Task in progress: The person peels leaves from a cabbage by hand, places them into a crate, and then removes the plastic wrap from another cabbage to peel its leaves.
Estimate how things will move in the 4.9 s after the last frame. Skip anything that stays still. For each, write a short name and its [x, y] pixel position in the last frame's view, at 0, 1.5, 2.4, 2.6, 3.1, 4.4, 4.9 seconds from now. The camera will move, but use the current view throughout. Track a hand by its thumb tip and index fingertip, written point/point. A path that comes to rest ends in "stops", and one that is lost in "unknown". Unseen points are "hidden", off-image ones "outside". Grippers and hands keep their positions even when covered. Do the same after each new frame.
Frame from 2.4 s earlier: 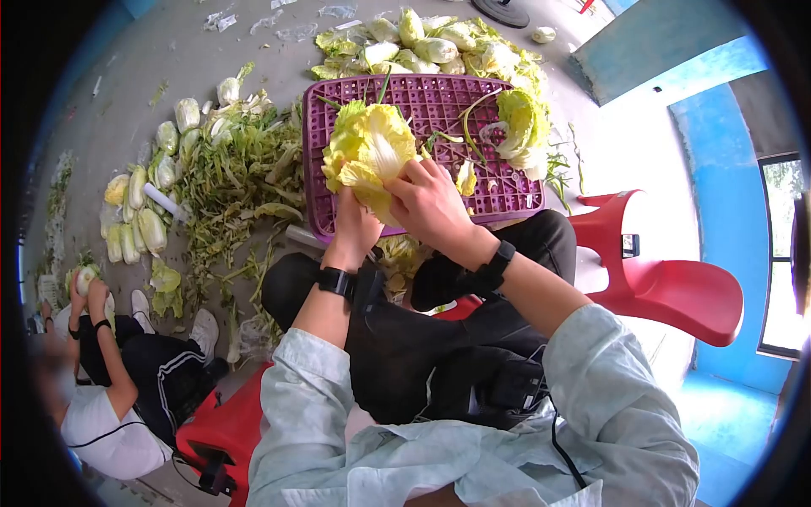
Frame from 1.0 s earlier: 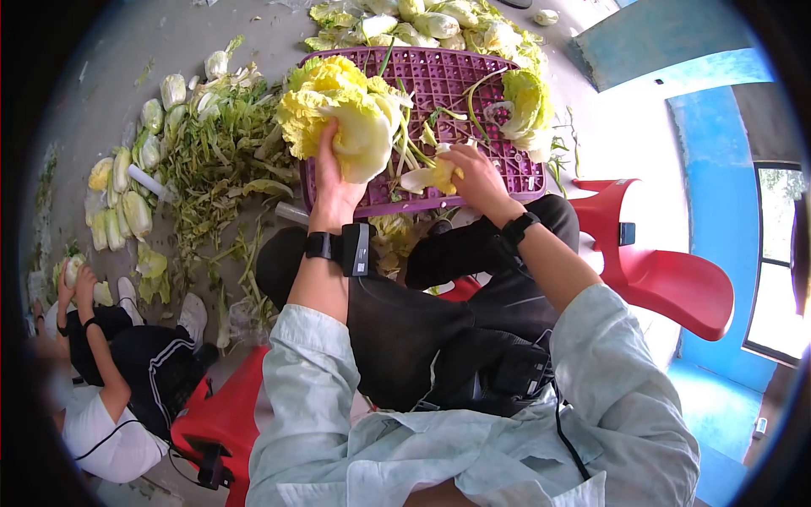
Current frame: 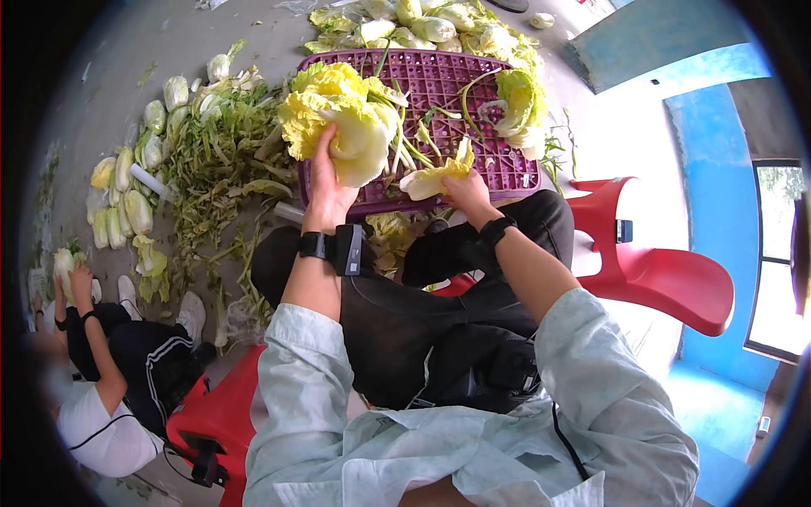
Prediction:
bunch of yellow cabbage leaves: [340, 120] [406, 142] [429, 163] [462, 174] [631, 222] [523, 236] [528, 235]
left hand: [328, 125]/[350, 120] [392, 145]/[406, 144] [410, 171]/[416, 170] [375, 167]/[415, 165] [366, 163]/[377, 168] [260, 183]/[262, 181] [280, 168]/[280, 168]
right hand: [442, 179]/[450, 178] [415, 138]/[450, 125] [436, 176]/[429, 152] [470, 181]/[459, 158] [633, 226]/[619, 216] [519, 236]/[509, 243] [517, 243]/[513, 250]

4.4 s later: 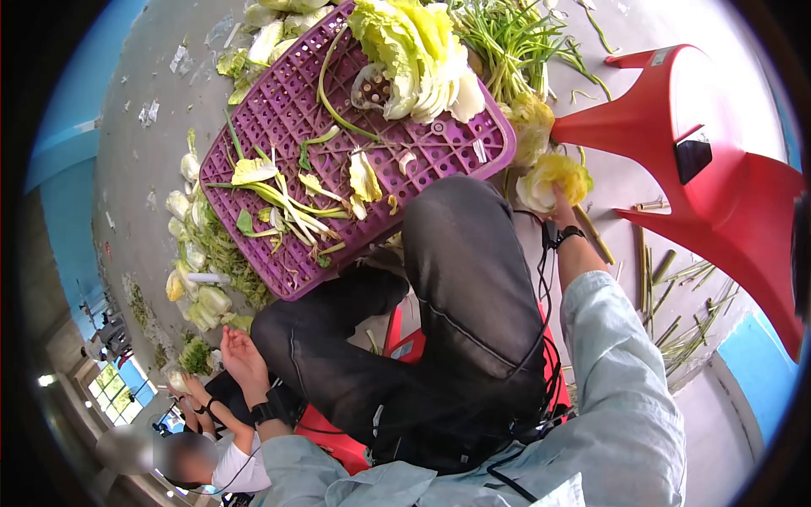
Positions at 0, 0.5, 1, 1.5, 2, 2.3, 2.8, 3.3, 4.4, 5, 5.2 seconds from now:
bunch of yellow cabbage leaves: [554, 181] [556, 183] [569, 209] hidden hidden hidden hidden hidden hidden hidden hidden
whole napa cabbage: hidden hidden hidden hidden hidden outside outside outside [268, 177] [287, 164] [292, 168]
clear plastic wrap: hidden hidden hidden hidden hidden outside outside outside [272, 176] [290, 162] [296, 167]
left hand: [223, 333]/[225, 326] [224, 320]/[226, 313] [222, 335]/[224, 322] [226, 301]/[235, 290] [222, 232]/[235, 233] [225, 232]/[238, 235] [231, 236]/[244, 240] [229, 235]/[243, 239] [219, 221]/[220, 213] [267, 219]/[256, 203] [270, 209]/[247, 188]
right hand: [550, 180]/[546, 186] [547, 196]/[551, 198] [625, 223]/[638, 236] unknown

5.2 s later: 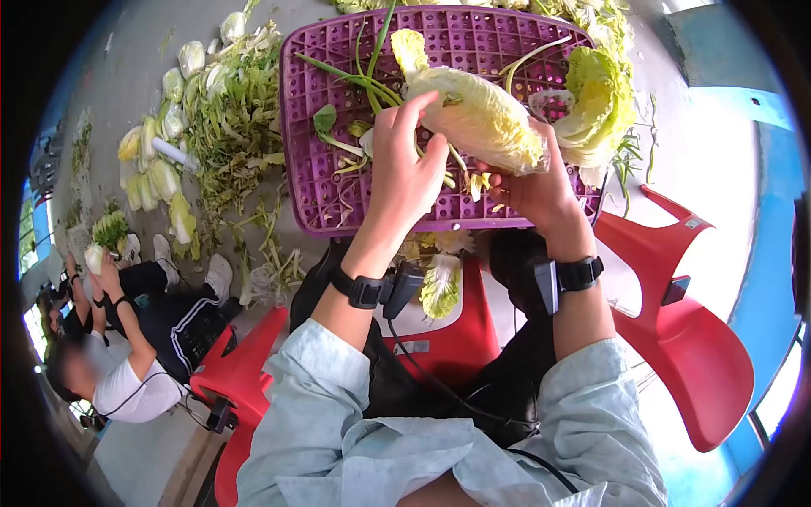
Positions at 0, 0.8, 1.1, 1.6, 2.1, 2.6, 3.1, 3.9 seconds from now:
whole napa cabbage: [476, 119] [469, 122] [466, 123] [464, 122] [462, 131] [468, 135] [478, 137] [475, 150]
clear plastic wrap: [482, 122] [474, 126] [472, 127] [471, 126] [468, 129] [477, 133] [498, 132] [495, 137]
left hand: [437, 138]/[434, 98] [431, 121]/[426, 108] [423, 119]/[418, 111] [295, 96]/[291, 91] [412, 119]/[411, 98] [431, 132]/[429, 109] [456, 147]/[460, 115] [460, 154]/[457, 135]
right hand: [534, 121]/[486, 138] [519, 122]/[485, 135] [522, 120]/[487, 133] [523, 124]/[490, 130] [508, 131]/[506, 115] [522, 122]/[514, 126] [576, 112]/[560, 109] [579, 117]/[558, 111]

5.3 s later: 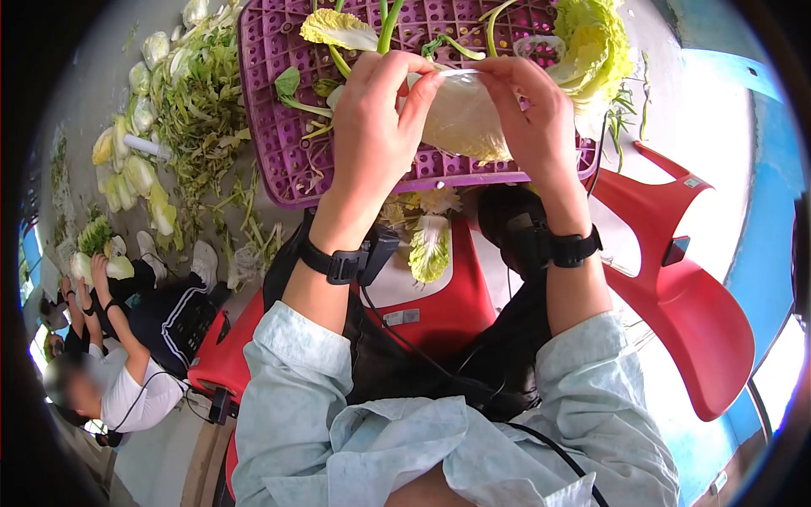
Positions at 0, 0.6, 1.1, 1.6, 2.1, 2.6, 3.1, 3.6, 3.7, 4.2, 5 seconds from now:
whole napa cabbage: [450, 117] [444, 118] [447, 111] [456, 109] [457, 109] [456, 113] [454, 115] [463, 129] [466, 129] [450, 177] [396, 211]
clear plastic wrap: [459, 86] [446, 89] [456, 80] [460, 85] [465, 78] [473, 77] [465, 64] [496, 72] [498, 79] [502, 68] [496, 95]
left hand: [435, 79]/[424, 70] [430, 70]/[413, 67] [427, 66]/[415, 66] [419, 87]/[415, 70] [408, 65]/[401, 61] [412, 59]/[405, 46] [423, 67]/[415, 32] [459, 111]/[454, 44] [458, 116]/[465, 68] [466, 120]/[458, 65] [437, 111]/[443, 69]
right hand: [488, 77]/[483, 64] [451, 118]/[452, 76] [498, 78]/[490, 66] [481, 115]/[496, 79] [539, 54]/[526, 52] [555, 56]/[526, 59] [493, 89]/[497, 81] [542, 58]/[513, 64] [546, 54]/[517, 61] [579, 52]/[550, 50] [589, 64]/[572, 64]

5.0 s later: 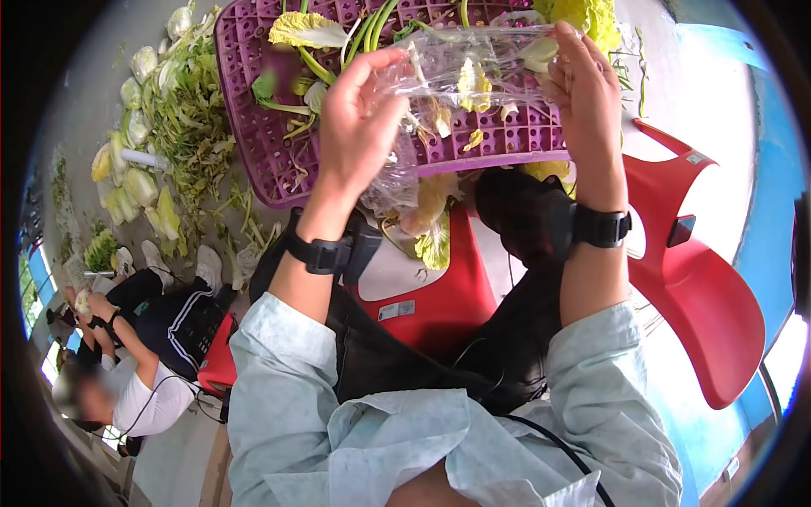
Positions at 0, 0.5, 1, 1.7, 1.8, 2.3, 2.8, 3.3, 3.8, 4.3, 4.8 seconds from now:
whole napa cabbage: [428, 203] [428, 203] [428, 203] [411, 224] [409, 227] [398, 240] [395, 82] [400, 54] [410, 35] [405, 43] [412, 58]
clear plastic wrap: [463, 74] [421, 215] hidden hidden hidden hidden hidden hidden hidden hidden hidden
left hand: [402, 97]/[405, 54] [407, 155]/[415, 121] [382, 126]/[382, 99] [369, 127]/[360, 107] [370, 125]/[363, 103] [361, 104]/[362, 86] [390, 92]/[366, 48] [421, 56]/[365, 35] [443, 63]/[368, 17] [449, 78]/[369, 26] [437, 96]/[373, 28]
right hand: [562, 30]/[544, 34] [485, 215]/[487, 218] [450, 179]/[446, 161] [389, 208]/[399, 184] [388, 213]/[398, 185] [398, 296]/[390, 197] [395, 46]/[409, 36] [444, 13]/[428, 12] [455, 26]/[453, 2] [435, 43]/[449, 14] [485, 28]/[501, 19]

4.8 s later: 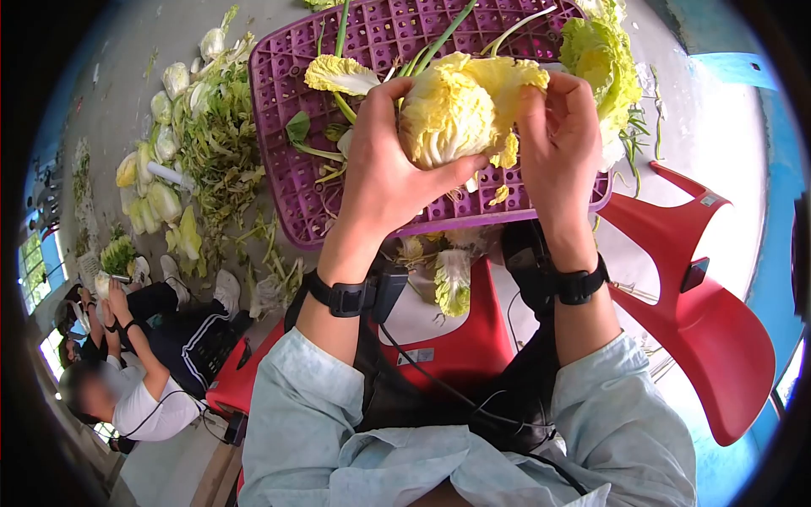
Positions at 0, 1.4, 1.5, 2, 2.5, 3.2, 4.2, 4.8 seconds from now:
whole napa cabbage: [446, 117] [428, 111] [427, 110] [404, 112] [388, 122] [392, 110] [465, 121] [467, 118]
large yellow-white cabbage leaf: [511, 89] [510, 96] [509, 97] [514, 113] [524, 112] [542, 70] [456, 32] [456, 32]
left hand: [470, 160]/[411, 86] [468, 137]/[400, 68] [462, 131]/[401, 69] [404, 101]/[363, 71] [317, 95]/[338, 82] [316, 96]/[339, 77] [446, 154]/[428, 65] [439, 133]/[426, 83]
right hand: [518, 94]/[533, 83] [488, 121]/[507, 85] [489, 123]/[514, 82] [516, 116]/[537, 80] [541, 122]/[561, 78] [551, 76]/[581, 61] [471, 107]/[473, 75] [476, 103]/[480, 74]

